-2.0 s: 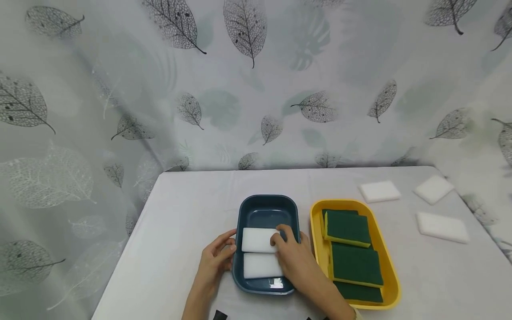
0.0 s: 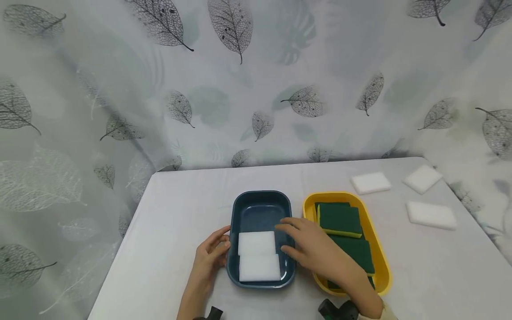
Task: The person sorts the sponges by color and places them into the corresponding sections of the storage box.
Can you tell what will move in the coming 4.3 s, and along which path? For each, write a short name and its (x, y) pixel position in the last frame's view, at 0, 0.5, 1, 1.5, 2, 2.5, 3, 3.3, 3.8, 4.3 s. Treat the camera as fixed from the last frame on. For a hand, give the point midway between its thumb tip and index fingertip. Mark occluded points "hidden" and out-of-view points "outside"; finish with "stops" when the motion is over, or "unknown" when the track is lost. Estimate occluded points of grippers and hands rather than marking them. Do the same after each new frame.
right hand: (280, 239) (322, 212) (375, 195) (427, 193) (475, 212) (465, 214) (459, 216) stops

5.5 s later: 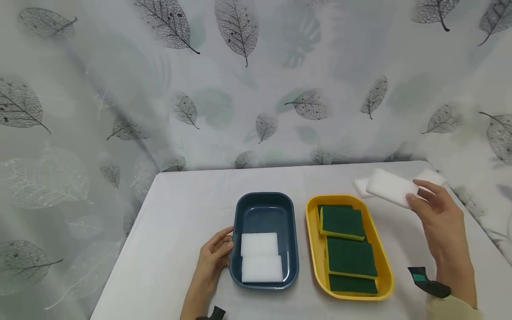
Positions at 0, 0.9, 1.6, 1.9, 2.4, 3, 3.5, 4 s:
white sponge: (392, 188) (302, 198) (277, 210) (273, 212) (261, 216) (257, 220) stops
right hand: (413, 188) (321, 197) (295, 215) (290, 216) (273, 215) (272, 221) (268, 226) (271, 229)

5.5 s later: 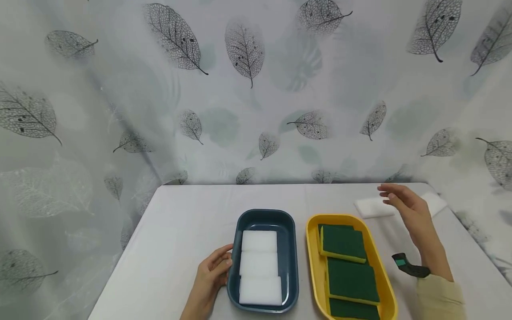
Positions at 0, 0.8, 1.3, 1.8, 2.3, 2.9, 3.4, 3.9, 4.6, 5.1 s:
white sponge: (374, 207) (370, 207) (370, 207) (372, 208) (386, 207) (358, 209) (340, 214) (315, 218) (282, 237) (263, 244)
right hand: (386, 193) (376, 211) (374, 208) (376, 208) (386, 206) (360, 210) (342, 214) (316, 218) (283, 239) (267, 247)

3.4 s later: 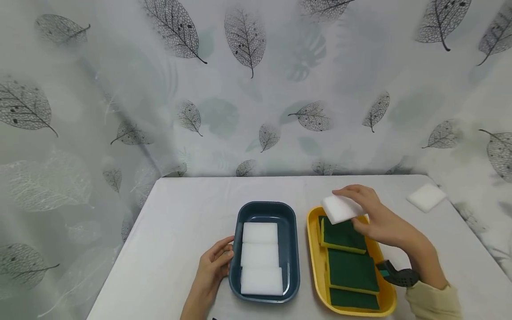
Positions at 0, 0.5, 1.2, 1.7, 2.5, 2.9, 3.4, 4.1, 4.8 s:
white sponge: (342, 208) (316, 212) (283, 231) (264, 237) (260, 239) stops
right hand: (344, 208) (317, 211) (284, 233) (268, 240) (263, 241) (263, 243) (274, 231) (341, 188) unknown

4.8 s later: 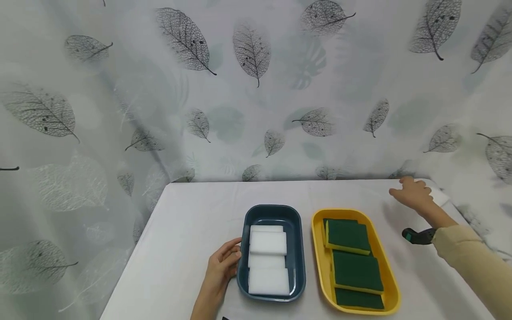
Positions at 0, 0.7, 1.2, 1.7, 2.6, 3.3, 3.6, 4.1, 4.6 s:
white sponge: (438, 196) (438, 195) (437, 194) (435, 194) (406, 190) (342, 193) (318, 198) (293, 220) (270, 262)

